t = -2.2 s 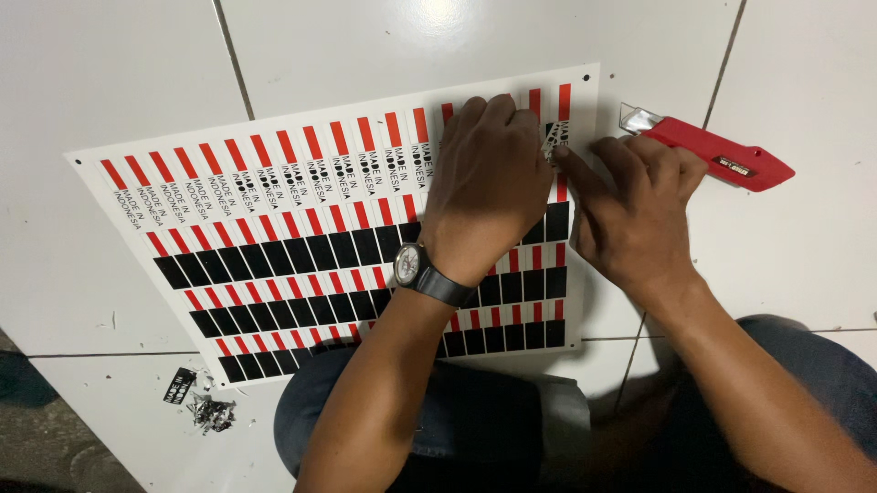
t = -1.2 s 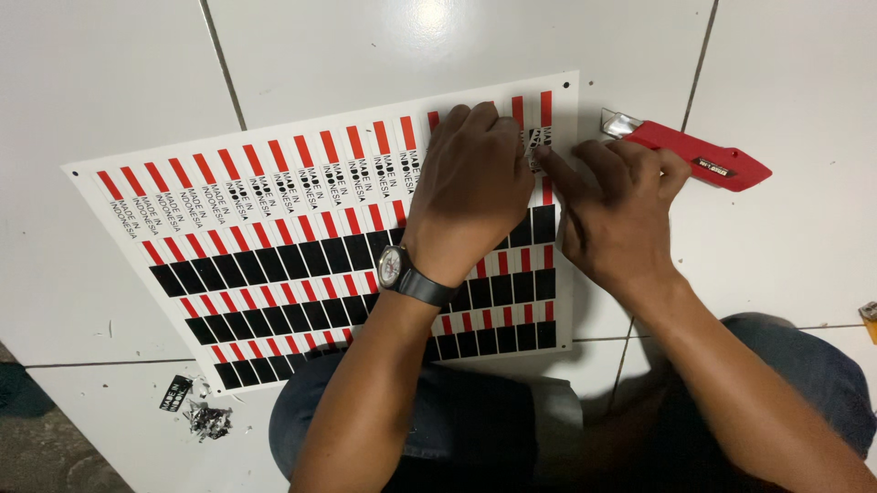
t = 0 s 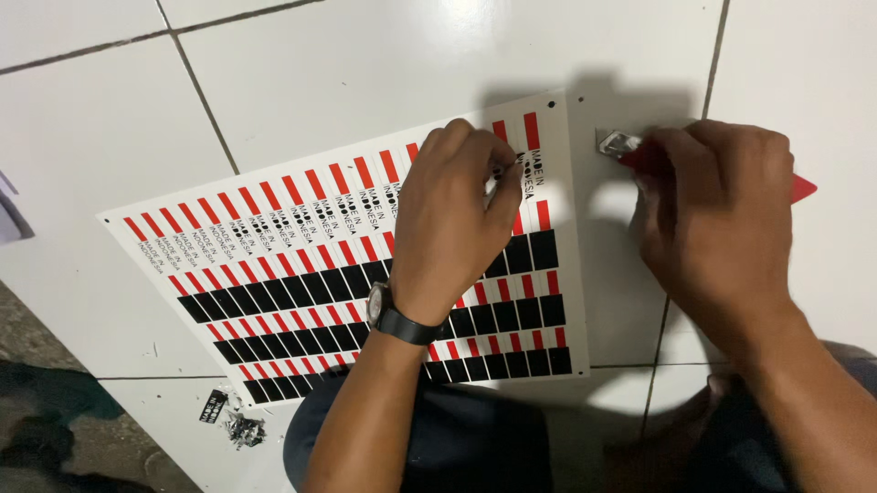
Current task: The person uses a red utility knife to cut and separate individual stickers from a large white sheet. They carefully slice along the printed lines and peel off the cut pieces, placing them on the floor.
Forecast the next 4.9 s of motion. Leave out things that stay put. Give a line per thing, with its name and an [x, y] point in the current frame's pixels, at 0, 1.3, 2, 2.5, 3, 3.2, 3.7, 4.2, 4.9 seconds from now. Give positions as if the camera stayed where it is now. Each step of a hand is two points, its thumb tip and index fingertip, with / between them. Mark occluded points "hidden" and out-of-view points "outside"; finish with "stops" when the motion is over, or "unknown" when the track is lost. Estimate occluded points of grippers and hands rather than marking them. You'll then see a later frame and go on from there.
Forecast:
red utility knife: [702, 166] [581, 220] [581, 218] [584, 219] [585, 219] [585, 219] [583, 223] stops
right hand: [651, 179]/[651, 135] [567, 210]/[564, 188] [568, 209]/[566, 188] [570, 210]/[566, 185] [568, 211]/[566, 186] [570, 209]/[565, 190] [568, 217]/[564, 189] [564, 213]/[562, 188] [560, 216]/[559, 187]

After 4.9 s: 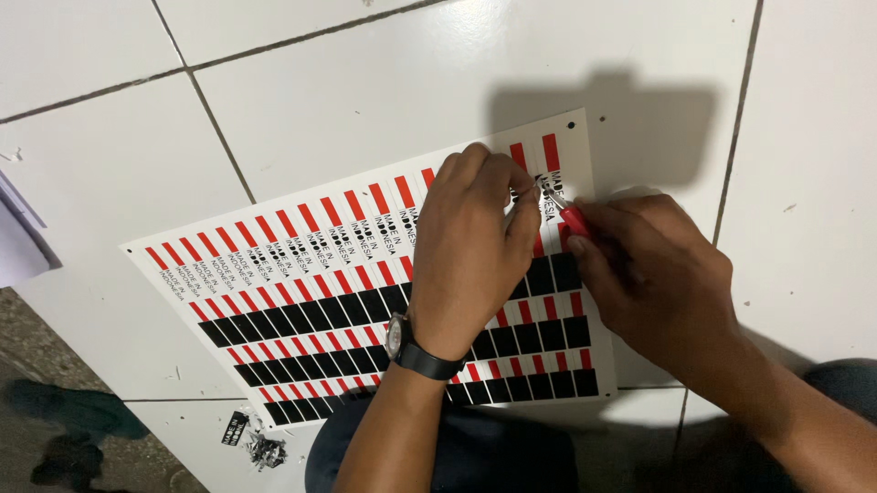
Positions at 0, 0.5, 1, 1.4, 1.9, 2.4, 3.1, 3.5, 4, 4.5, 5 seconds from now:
red utility knife: [600, 242] [604, 241] [601, 243] [600, 242] [602, 242] [602, 243] [602, 242] [604, 241] [610, 241] [660, 184] [686, 188]
white sticker sheet with one row of lettering: [389, 288] [388, 287] [387, 288] [388, 288] [388, 289] [386, 289] [387, 290] [387, 289] [386, 290] [368, 305] [366, 305]
left hand: [524, 190]/[521, 196] [528, 189]/[520, 198] [527, 189]/[519, 199] [525, 189]/[521, 199] [525, 189]/[521, 199] [525, 190]/[519, 202] [526, 190]/[520, 200] [527, 189]/[520, 200] [525, 190]/[519, 202] [508, 189]/[506, 207] [518, 182]/[507, 205]
right hand: [581, 236]/[580, 207] [586, 234]/[584, 209] [581, 242]/[580, 210] [580, 237]/[581, 207] [583, 234]/[583, 207] [581, 235]/[582, 212] [582, 234]/[582, 208] [585, 234]/[585, 208] [588, 229]/[584, 207] [643, 182]/[663, 139] [578, 212]/[556, 180]

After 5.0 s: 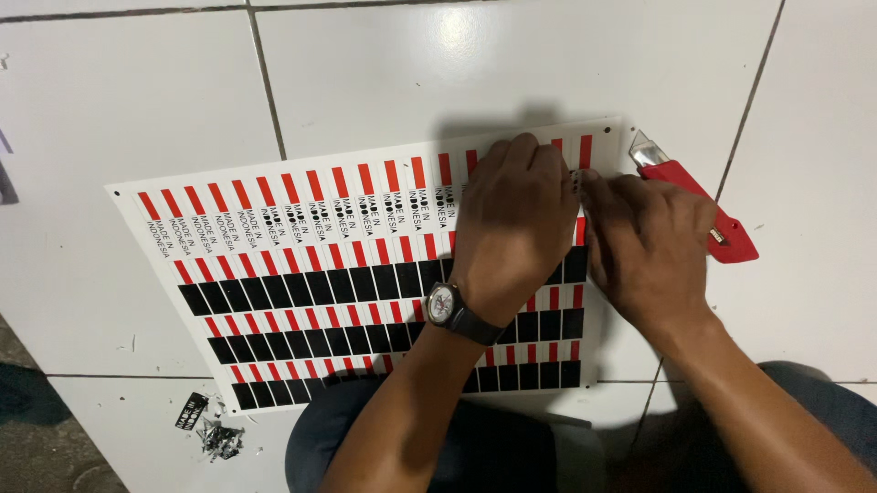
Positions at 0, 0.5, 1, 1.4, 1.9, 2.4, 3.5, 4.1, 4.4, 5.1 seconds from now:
left hand: [566, 170]/[551, 190] [565, 177]/[552, 192] [577, 191]/[552, 175] [576, 187]/[553, 173] [582, 181]/[555, 173] [566, 179]/[554, 184] stops

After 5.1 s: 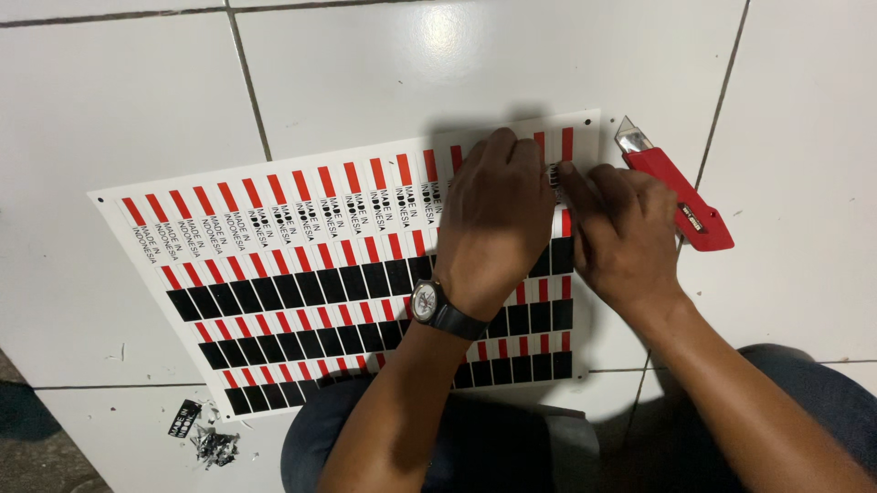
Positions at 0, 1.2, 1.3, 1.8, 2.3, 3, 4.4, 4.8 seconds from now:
right hand: [573, 206]/[561, 168] [576, 203]/[563, 172] [573, 203]/[562, 172] [579, 202]/[563, 173] [578, 206]/[570, 186] [573, 209]/[559, 188] [573, 206]/[566, 186] [574, 207]/[563, 172]

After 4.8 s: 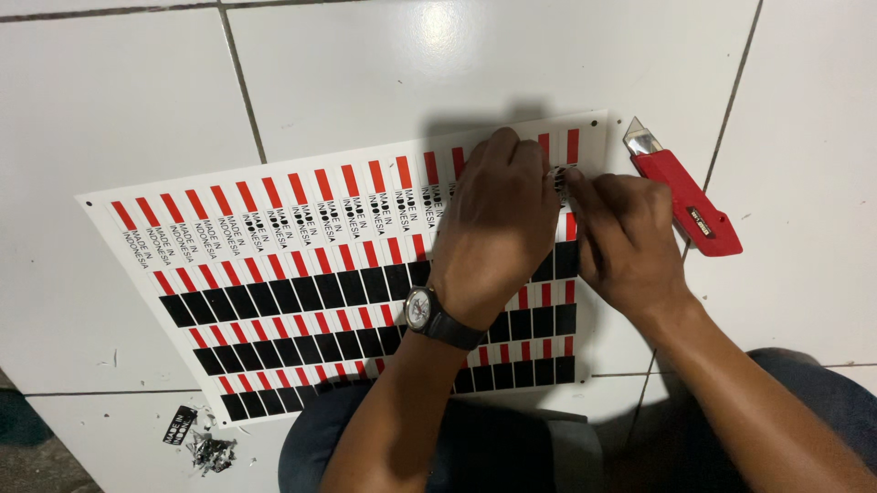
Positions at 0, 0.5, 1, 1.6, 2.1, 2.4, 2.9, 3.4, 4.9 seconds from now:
red utility knife: [681, 188] [681, 188] [681, 188] [681, 188] [681, 188] [681, 188] [681, 188] [681, 188] [708, 260]
small peeled black and clear sticker scrap: [559, 178] [559, 176] [558, 177] [556, 175] [555, 175] [556, 169] [556, 162] [547, 164] outside
left hand: [549, 169]/[542, 171] [554, 170]/[542, 169] [550, 170]/[540, 171] [548, 168]/[543, 165] [545, 167]/[541, 161] [536, 166]/[540, 174] [547, 156]/[546, 159] [537, 155]/[545, 143] outside
right hand: [579, 212]/[568, 176] [580, 207]/[565, 169] [583, 208]/[564, 172] [584, 205]/[561, 168] [583, 204]/[563, 166] [585, 205]/[565, 167] [593, 208]/[577, 167] [580, 218]/[583, 208] [664, 308]/[688, 266]

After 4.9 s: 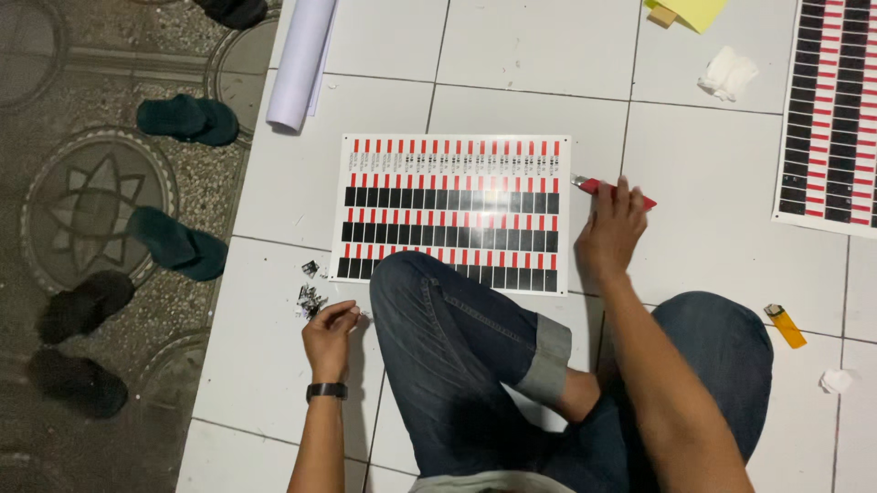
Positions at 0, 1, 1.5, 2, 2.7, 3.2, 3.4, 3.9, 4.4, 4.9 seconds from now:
red utility knife: [614, 193] [627, 216] stops
white sticker sheet with one row of lettering: [451, 212] [449, 211] [453, 212] [453, 212] [455, 207] [459, 205] [465, 205] [500, 193] [519, 191] [520, 191]
small peeled black and clear sticker scrap: [359, 312] hidden hidden hidden [321, 323] stops
left hand: [360, 313]/[352, 303] [351, 329]/[357, 351] [372, 317]/[374, 314] [377, 309]/[376, 305] [322, 329]/[317, 322] [324, 341]/[317, 323] [374, 333]/[365, 313] [376, 336]/[359, 308] [381, 329]/[359, 305] [380, 329]/[355, 306]
right hand: [595, 213]/[602, 187] [531, 277]/[565, 260] [534, 275]/[569, 259] [532, 277]/[571, 253] [524, 272]/[574, 246] [545, 253]/[574, 224] [514, 249]/[544, 220] [507, 209]/[523, 175] [529, 221]/[536, 174] [528, 221]/[535, 178]

